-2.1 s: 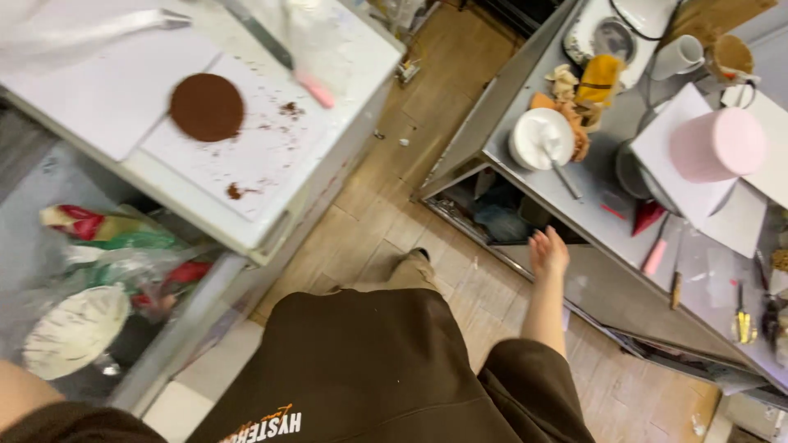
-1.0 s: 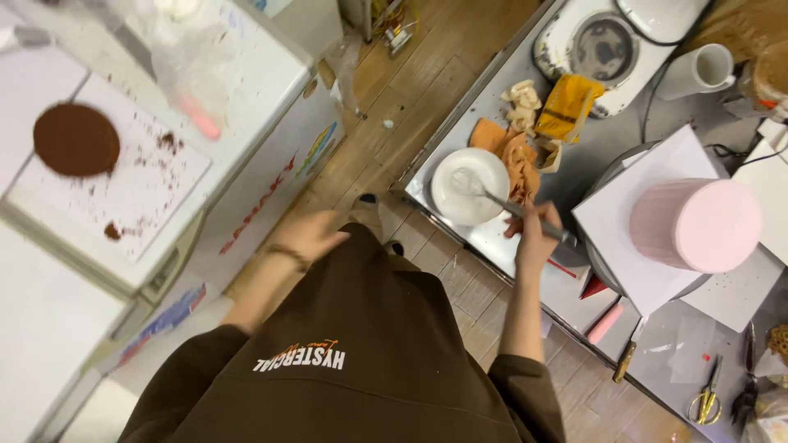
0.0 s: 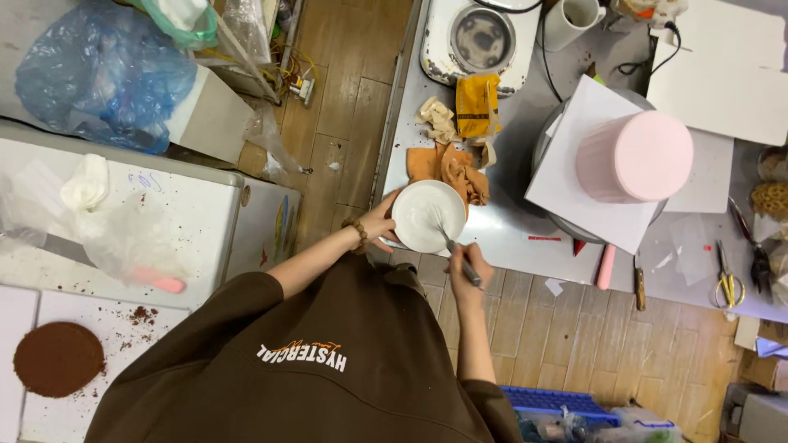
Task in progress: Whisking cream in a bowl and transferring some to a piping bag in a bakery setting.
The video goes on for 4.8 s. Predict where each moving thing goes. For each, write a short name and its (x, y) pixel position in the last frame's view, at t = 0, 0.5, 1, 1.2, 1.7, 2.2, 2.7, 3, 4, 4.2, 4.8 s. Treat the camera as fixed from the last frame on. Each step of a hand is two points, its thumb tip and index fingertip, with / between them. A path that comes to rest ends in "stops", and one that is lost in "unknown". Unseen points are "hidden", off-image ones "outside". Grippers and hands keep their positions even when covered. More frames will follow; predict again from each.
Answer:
small metal whisk: (456, 250) (450, 273) (448, 254) (462, 258) (439, 252) (450, 267) (456, 247) (450, 256) (467, 235) (435, 264) (413, 260)
right hand: (459, 247)/(460, 257) (453, 265)/(452, 273) (453, 247)/(454, 259) (470, 253)/(468, 264) (441, 249)/(443, 259) (453, 258)/(456, 270) (457, 245)/(458, 255) (459, 248)/(458, 262) (466, 232)/(472, 240) (431, 255)/(437, 263) (407, 262)/(410, 262)

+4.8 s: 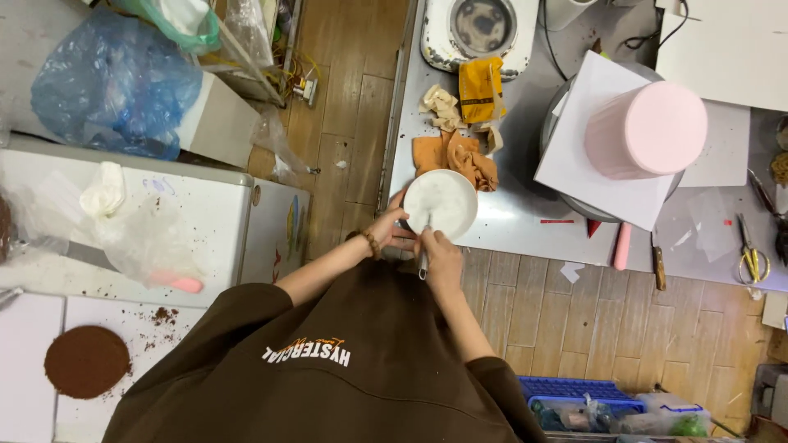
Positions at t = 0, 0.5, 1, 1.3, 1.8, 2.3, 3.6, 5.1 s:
small metal whisk: (425, 242) (424, 243) (418, 245) (425, 240) (428, 235) (427, 245) (430, 226) (422, 237)

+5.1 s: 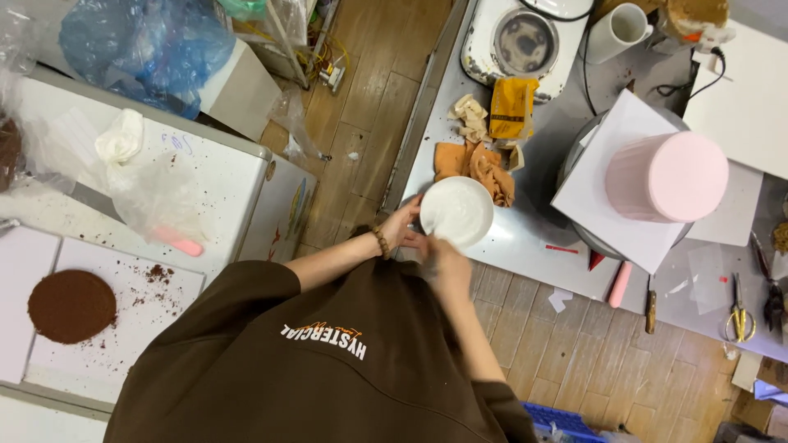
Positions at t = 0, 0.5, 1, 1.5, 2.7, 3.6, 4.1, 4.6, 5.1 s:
small metal whisk: (431, 244) (445, 235) (433, 251) (427, 245) (458, 255) (436, 251) (427, 255) (440, 245) (452, 242)
left hand: (417, 205)/(423, 197) (421, 208)/(425, 193) (425, 205)/(426, 191) (422, 207)/(423, 194) (426, 233)/(422, 199) (428, 212)/(429, 196) stops
right hand: (421, 247)/(431, 249) (423, 245)/(430, 244) (429, 247)/(433, 245) (422, 247)/(431, 249) (461, 248)/(463, 246) (432, 247)/(440, 242) stops

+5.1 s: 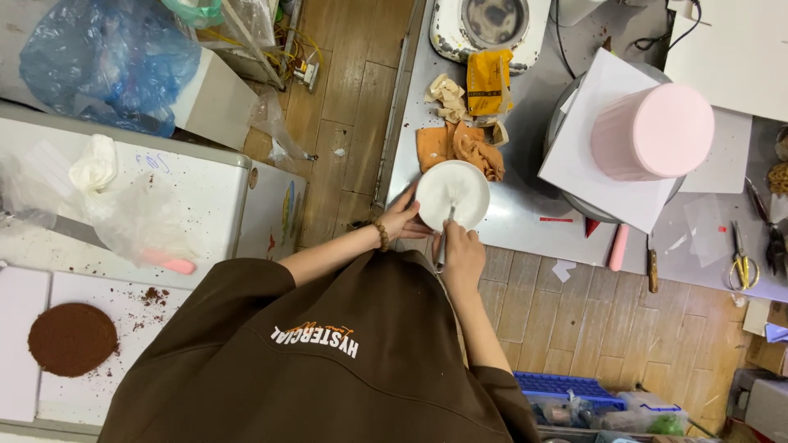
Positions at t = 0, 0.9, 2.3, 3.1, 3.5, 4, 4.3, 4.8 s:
small metal whisk: (447, 230) (459, 230) (429, 244) (445, 233) (432, 235) (466, 221) (425, 244) (422, 239)
right hand: (428, 242)/(438, 236) (438, 232)/(442, 225) (429, 243)/(435, 240) (434, 238)/(439, 238) (435, 236)/(440, 229) (464, 213)/(471, 220) (429, 238)/(431, 238) (429, 236)/(429, 232)

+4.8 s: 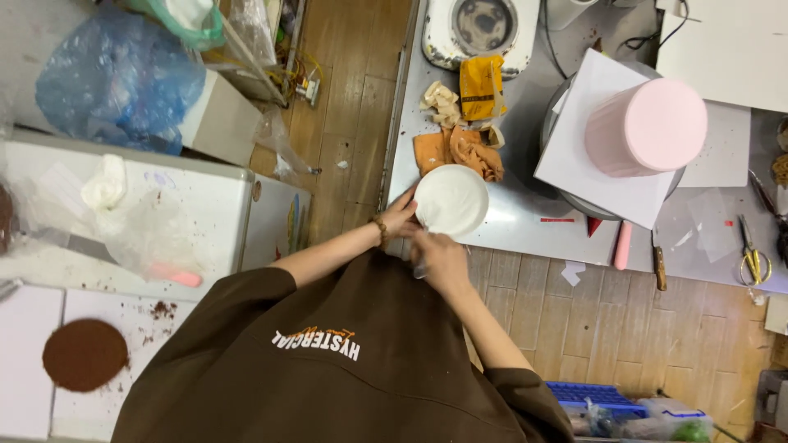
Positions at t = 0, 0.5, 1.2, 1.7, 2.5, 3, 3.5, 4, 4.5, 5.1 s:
white bowl of cream: (451, 201) (452, 203) (468, 209) (479, 198) (487, 190) (484, 195) (479, 194) (486, 194) stops
small metal whisk: (422, 242) (454, 228) (462, 242) (484, 241) (500, 226) (503, 236) (499, 238) (496, 242) (515, 217) (523, 212)
left hand: (417, 202)/(418, 185) (417, 203)/(417, 188) (436, 224)/(435, 220) (452, 219)/(441, 187) (442, 197)/(452, 197) (459, 217)/(440, 190) (441, 200)/(456, 208) (450, 202)/(449, 190) (451, 203)/(447, 193) (461, 207)/(442, 191)
right hand: (429, 239)/(428, 234) (440, 229)/(445, 230) (449, 250)/(459, 240) (480, 251)/(479, 238) (496, 248)/(491, 234) (487, 259)/(486, 245) (501, 249)/(498, 246) (501, 250)/(491, 242) (507, 234)/(507, 227) (540, 240)/(546, 210)

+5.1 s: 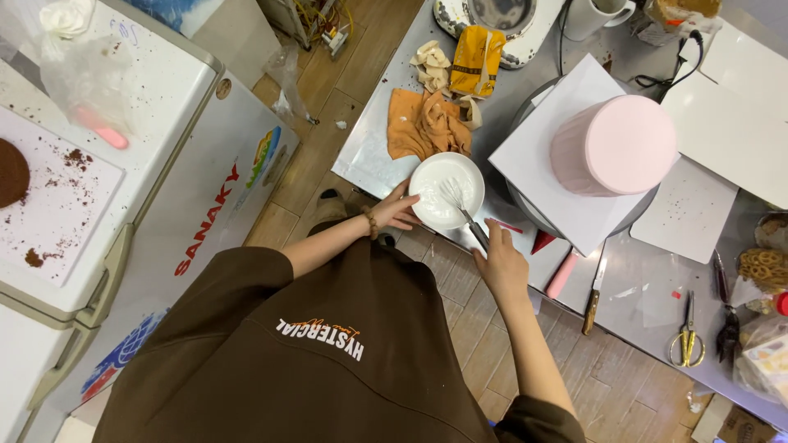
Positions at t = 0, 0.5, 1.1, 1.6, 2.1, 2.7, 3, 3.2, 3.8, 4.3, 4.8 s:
small metal whisk: (468, 218) (476, 217) (474, 198) (462, 221) (471, 208) (454, 218) (475, 200) (470, 203) (453, 220) (468, 207) (477, 213)
left hand: (417, 196)/(411, 178) (400, 220)/(412, 194) (422, 213)/(411, 174) (426, 202)/(421, 178) stops
right hand: (475, 253)/(490, 223) (477, 236)/(490, 236) (494, 221)/(484, 203) (481, 235)/(470, 214) (483, 238)/(471, 210) (476, 232)/(467, 213) (481, 226)/(473, 209) (480, 228)/(470, 204) (471, 235)/(464, 215) (476, 232)/(469, 210) (477, 229)/(472, 210)

